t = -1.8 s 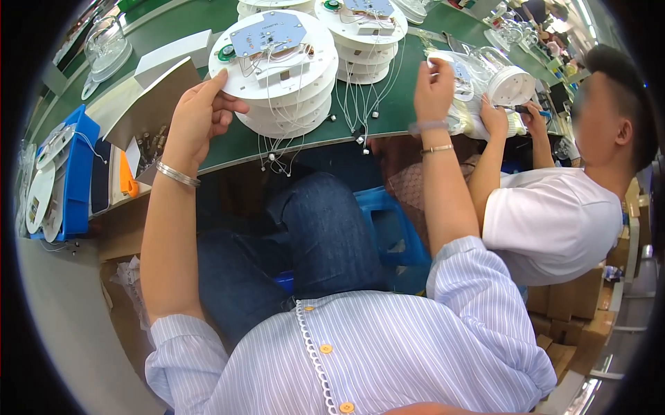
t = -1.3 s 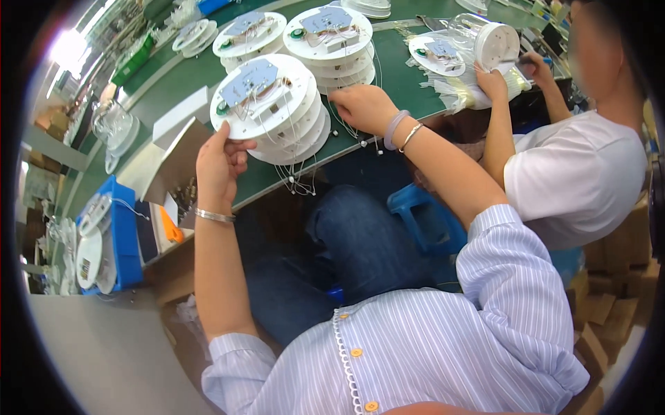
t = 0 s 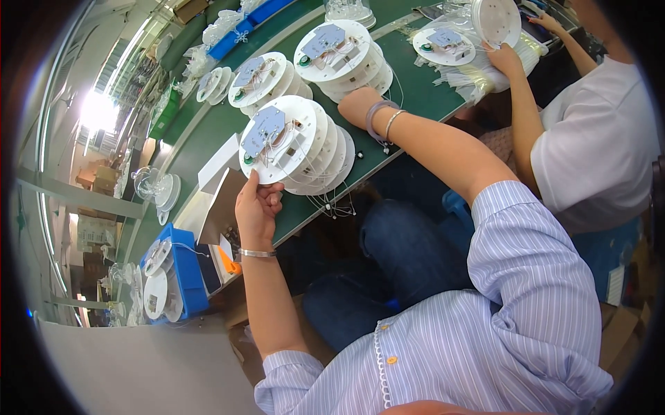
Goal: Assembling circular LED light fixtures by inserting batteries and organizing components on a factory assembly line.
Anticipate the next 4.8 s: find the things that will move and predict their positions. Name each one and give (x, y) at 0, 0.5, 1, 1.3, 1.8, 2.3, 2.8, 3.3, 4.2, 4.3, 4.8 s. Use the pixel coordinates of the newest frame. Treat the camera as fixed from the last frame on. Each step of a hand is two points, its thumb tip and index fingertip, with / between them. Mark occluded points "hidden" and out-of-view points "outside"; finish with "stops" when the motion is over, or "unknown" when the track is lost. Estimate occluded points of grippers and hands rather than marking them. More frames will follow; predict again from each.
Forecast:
stack of white round lamp plates with wires: (294, 146) (294, 146) (294, 146) (294, 146) (294, 147) (293, 145) (293, 142) (299, 143) (303, 136) (307, 129) (337, 85)
stack of white round lamp plates with wires: (344, 62) (356, 43) (366, 31) (366, 38) (348, 30) stops
left hand: (251, 171)/(268, 177) (253, 175)/(270, 179) (255, 175)/(273, 180) (255, 171)/(274, 175) (257, 168)/(267, 174) (261, 161)/(263, 169) (256, 159)/(260, 158) (257, 148)/(263, 148) (275, 165)/(295, 153) (286, 159)/(301, 146) (312, 106)/(325, 101)
right hand: (352, 111)/(354, 112) (368, 85)/(368, 88) (375, 68)/(376, 71) (358, 66)/(362, 67) (317, 105)/(315, 106) (317, 106)/(314, 105) (316, 106)/(317, 107) (321, 99)/(323, 99) (316, 95)/(308, 86) (322, 89)/(314, 81) (351, 46)/(343, 38)

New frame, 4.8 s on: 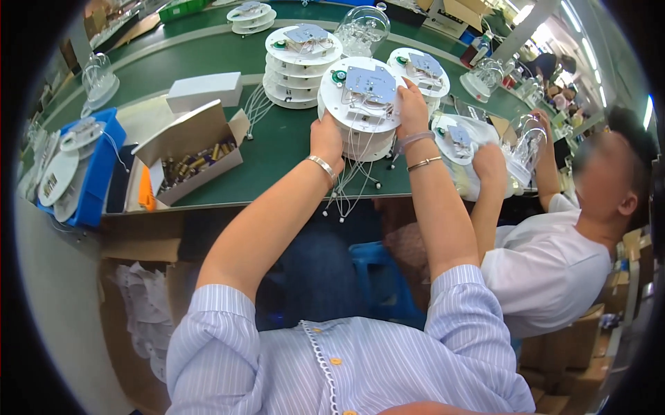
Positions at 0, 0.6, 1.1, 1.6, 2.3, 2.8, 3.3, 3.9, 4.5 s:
stack of white round lamp plates with wires: (362, 106) (369, 103) (368, 103) (367, 101) (368, 100) (370, 102) (382, 100) stops
left hand: (329, 106)/(338, 110) (329, 79)/(324, 79) (343, 76)/(337, 83) (347, 75)/(339, 83) (348, 73)/(342, 80) (345, 76)/(348, 85) (362, 90)/(361, 75) (349, 77)/(348, 87) (351, 82)/(343, 92)
right hand: (399, 88)/(397, 76) (412, 86)/(409, 79) (408, 93)/(406, 87) (408, 92)/(403, 94) (406, 91)/(401, 88) (406, 93)/(399, 91) (422, 89)/(410, 91) (421, 94)/(402, 99) (409, 104)/(397, 110)

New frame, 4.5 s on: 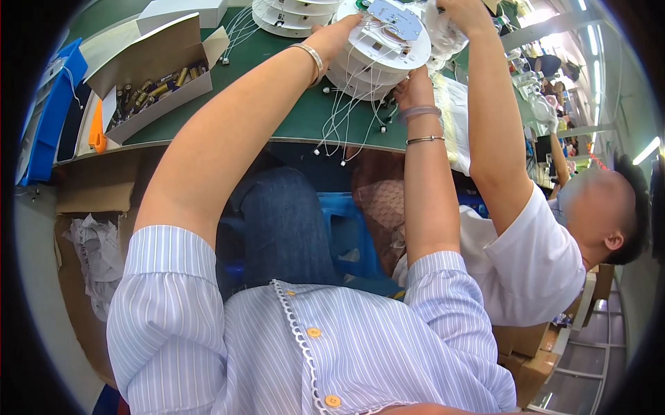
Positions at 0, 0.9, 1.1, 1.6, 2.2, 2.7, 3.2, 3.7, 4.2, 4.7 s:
left hand: (359, 17)/(343, 28) (352, 8)/(321, 20) (347, 9)/(321, 18) (357, 4)/(344, 11) (357, 17)/(344, 14) (369, 13)/(349, 13) (334, 20)/(324, 24) (192, 268)/(179, 246) (196, 281)/(182, 259) (200, 304)/(187, 286)
right hand: (414, 56)/(397, 60) (428, 55)/(413, 47) (424, 56)/(412, 49) (421, 50)/(415, 44) (427, 56)/(425, 52) (427, 47)/(424, 39) (454, 68)/(459, 63) (262, 221)/(257, 200) (247, 227)/(240, 211) (280, 218)/(275, 203)

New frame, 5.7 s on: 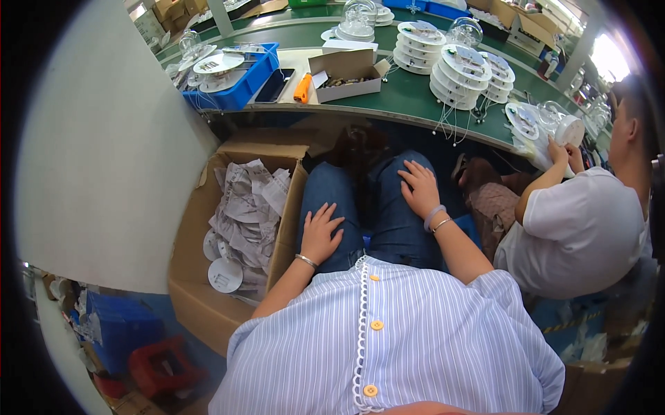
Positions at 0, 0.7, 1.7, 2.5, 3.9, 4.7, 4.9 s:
white round lamp base with battery compartment: hidden hidden hidden hidden (250, 159) (308, 146) (322, 143)
left hand: (341, 232)/(342, 220) (339, 227)/(340, 217) (333, 227)/(333, 216) (260, 204)/(257, 198) (231, 183)/(228, 179) unknown
right hand: (406, 183)/(402, 174) (397, 183)/(392, 173) (400, 188)/(395, 178) (401, 185)/(395, 177) (347, 152)/(337, 163) (356, 79)/(357, 75) (348, 91)/(351, 89)

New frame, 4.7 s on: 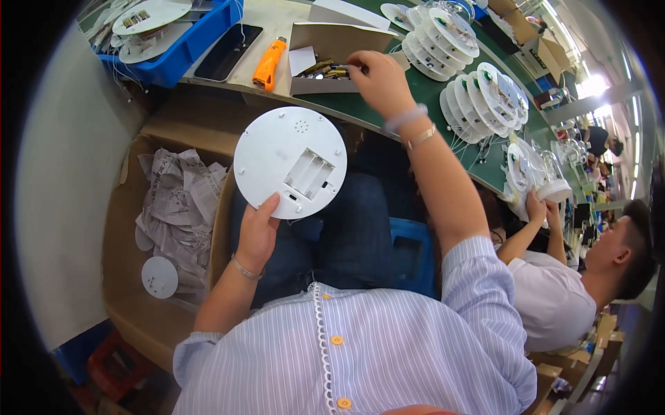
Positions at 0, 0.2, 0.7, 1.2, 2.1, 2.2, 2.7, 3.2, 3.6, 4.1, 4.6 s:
white round lamp base with battery compartment: (266, 163) (286, 159) (280, 153) (303, 162) (310, 176) (310, 177) (288, 156) (282, 152) (275, 150) (265, 148) (283, 155)
gold and dark blue AA battery: hidden hidden (343, 90) (325, 169) (320, 187) (316, 189) (293, 166) (289, 160) (283, 154) (278, 149) (300, 149)
gold and dark blue AA battery: hidden hidden hidden hidden hidden hidden hidden hidden (334, 55) (296, 156) (290, 163)
right hand: (354, 68)/(356, 62) (333, 76)/(336, 73) (350, 98)/(348, 85) (338, 173)/(326, 159) (332, 180)/(344, 145) (329, 180)/(341, 146) (304, 154)/(320, 117) (322, 77)/(334, 56) (333, 59)/(333, 52) (303, 165)/(296, 153) (301, 184)/(290, 167)

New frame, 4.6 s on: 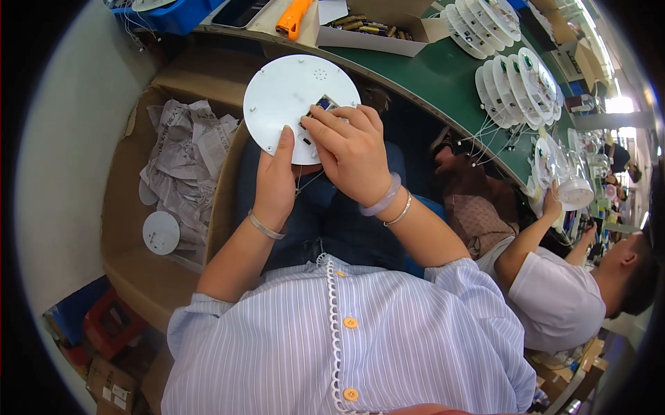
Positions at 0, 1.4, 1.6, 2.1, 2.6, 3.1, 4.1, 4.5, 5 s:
white round lamp base with battery compartment: (301, 109) (293, 113) (293, 110) (286, 116) (279, 120) (264, 118) (310, 92) (309, 94) (306, 84)
gold and dark blue AA battery: (321, 105) (299, 124) (297, 121) (290, 125) (284, 126) (269, 124) (321, 104) (319, 107) (314, 94)
gold and dark blue AA battery: (309, 118) (305, 133) (303, 131) (294, 135) (289, 134) (274, 131) (328, 115) (324, 118) (321, 105)
gold and dark blue AA battery: hidden hidden hidden hidden hidden (369, 16) (333, 128) (328, 131) (328, 118)
left hand: (280, 128)/(291, 115) (294, 145)/(282, 113) (291, 144)/(279, 112) (278, 145)/(273, 115) (272, 144)/(269, 123) (260, 137)/(256, 120) (304, 119)/(294, 95) (302, 124)/(294, 103) (293, 109)/(294, 92)
right hand: (319, 142)/(309, 122) (340, 108)/(330, 101) (335, 110)/(328, 99) (356, 83)/(370, 61) (343, 31)/(347, 23) (370, 16)/(374, 15) (356, 116)/(368, 96) (345, 125)/(349, 102) (349, 132)/(360, 88)

